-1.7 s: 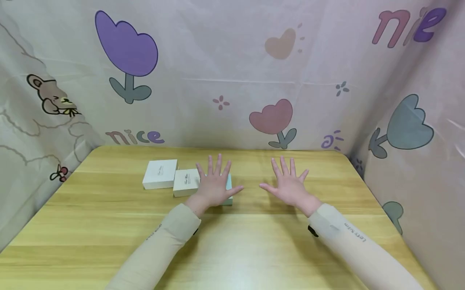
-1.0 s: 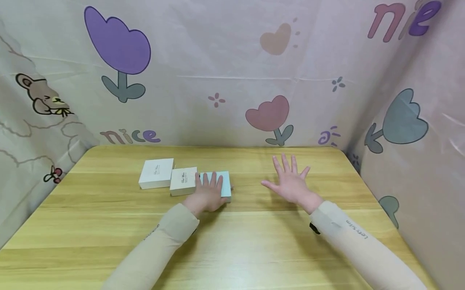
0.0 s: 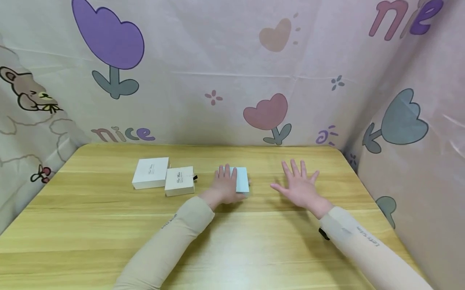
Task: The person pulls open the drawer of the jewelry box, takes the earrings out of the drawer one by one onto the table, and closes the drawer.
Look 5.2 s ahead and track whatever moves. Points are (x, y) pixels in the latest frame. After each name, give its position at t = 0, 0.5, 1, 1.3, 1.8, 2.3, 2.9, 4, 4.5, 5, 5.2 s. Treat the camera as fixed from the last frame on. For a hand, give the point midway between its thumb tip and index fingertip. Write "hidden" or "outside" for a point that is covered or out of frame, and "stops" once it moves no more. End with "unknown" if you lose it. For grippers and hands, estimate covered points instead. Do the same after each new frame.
light blue jewelry box: (233, 181) (239, 181) (243, 178) stops
small pearl earring: hidden hidden hidden hidden hidden hidden hidden (261, 176) (261, 175) (261, 174) (270, 166)
right hand: (274, 173) (278, 175) (274, 173) (262, 175) (254, 178) (255, 182) (260, 183) (270, 175) (256, 177) (259, 174) (269, 168)

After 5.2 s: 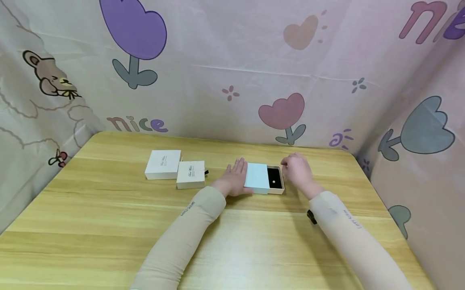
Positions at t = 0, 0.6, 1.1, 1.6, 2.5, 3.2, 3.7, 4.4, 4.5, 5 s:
small pearl earring: (283, 166) (297, 175) stops
small pearl earring: (274, 181) (274, 181) (274, 181) (274, 181) (274, 182) (274, 180) (294, 170) (303, 179) stops
right hand: (281, 167) (295, 175) (297, 171) (292, 167) (273, 187) (274, 183) (293, 172) (302, 181) stops

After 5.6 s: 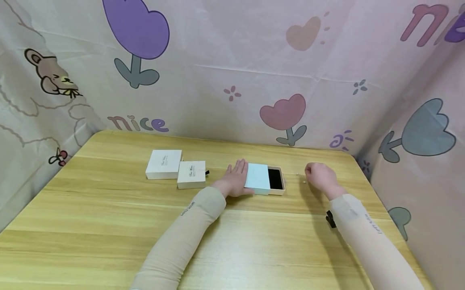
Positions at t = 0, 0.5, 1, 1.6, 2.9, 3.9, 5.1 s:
light blue jewelry box: (256, 178) (257, 178) (256, 178) (255, 178) (256, 178) (255, 175) (259, 162)
right hand: (305, 173) (283, 178) (277, 181) (274, 180) (267, 179) (259, 179) (264, 163)

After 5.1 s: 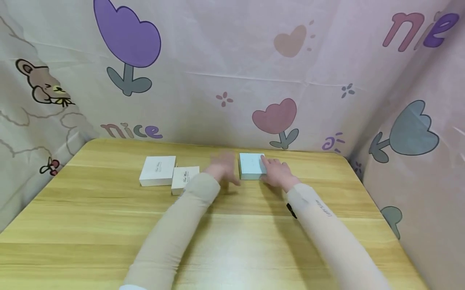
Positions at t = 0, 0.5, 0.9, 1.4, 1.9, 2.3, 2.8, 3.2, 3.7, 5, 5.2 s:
cream jewelry box with black pull tab: (185, 180) (188, 179) (203, 181) (219, 186) (227, 187) (228, 188) (237, 187) (240, 188) stops
left hand: (231, 170) (188, 189) (207, 188) (222, 194) (232, 192) (222, 187) (231, 186) (232, 186) unknown
right hand: (257, 167) (267, 169) (275, 172) (277, 174) (280, 175) (282, 179) (269, 178) (256, 184) (250, 186) (260, 189) (262, 189)

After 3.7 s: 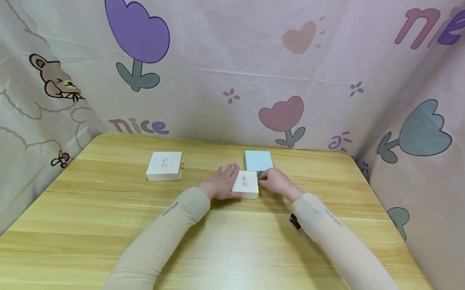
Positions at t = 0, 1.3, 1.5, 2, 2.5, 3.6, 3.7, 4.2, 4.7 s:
small star earring: hidden hidden (260, 180) (260, 180) (260, 180) (261, 179) (261, 179) (262, 177) (294, 168)
right hand: (255, 183) (265, 186) (267, 186) (267, 186) (267, 186) (257, 182) (257, 182) (258, 181) (292, 168)

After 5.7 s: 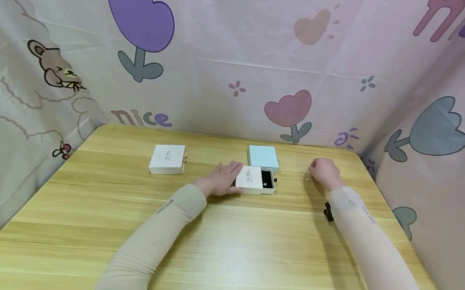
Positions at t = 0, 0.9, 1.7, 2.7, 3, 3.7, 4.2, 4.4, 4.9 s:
small star earring: (265, 184) (266, 183) (266, 183) (270, 180) (292, 168) (315, 177) (314, 179) (314, 179) hidden
right hand: (308, 170) (262, 184) (262, 187) (268, 183) (289, 171) (319, 176) (316, 181) (317, 181) (305, 168)

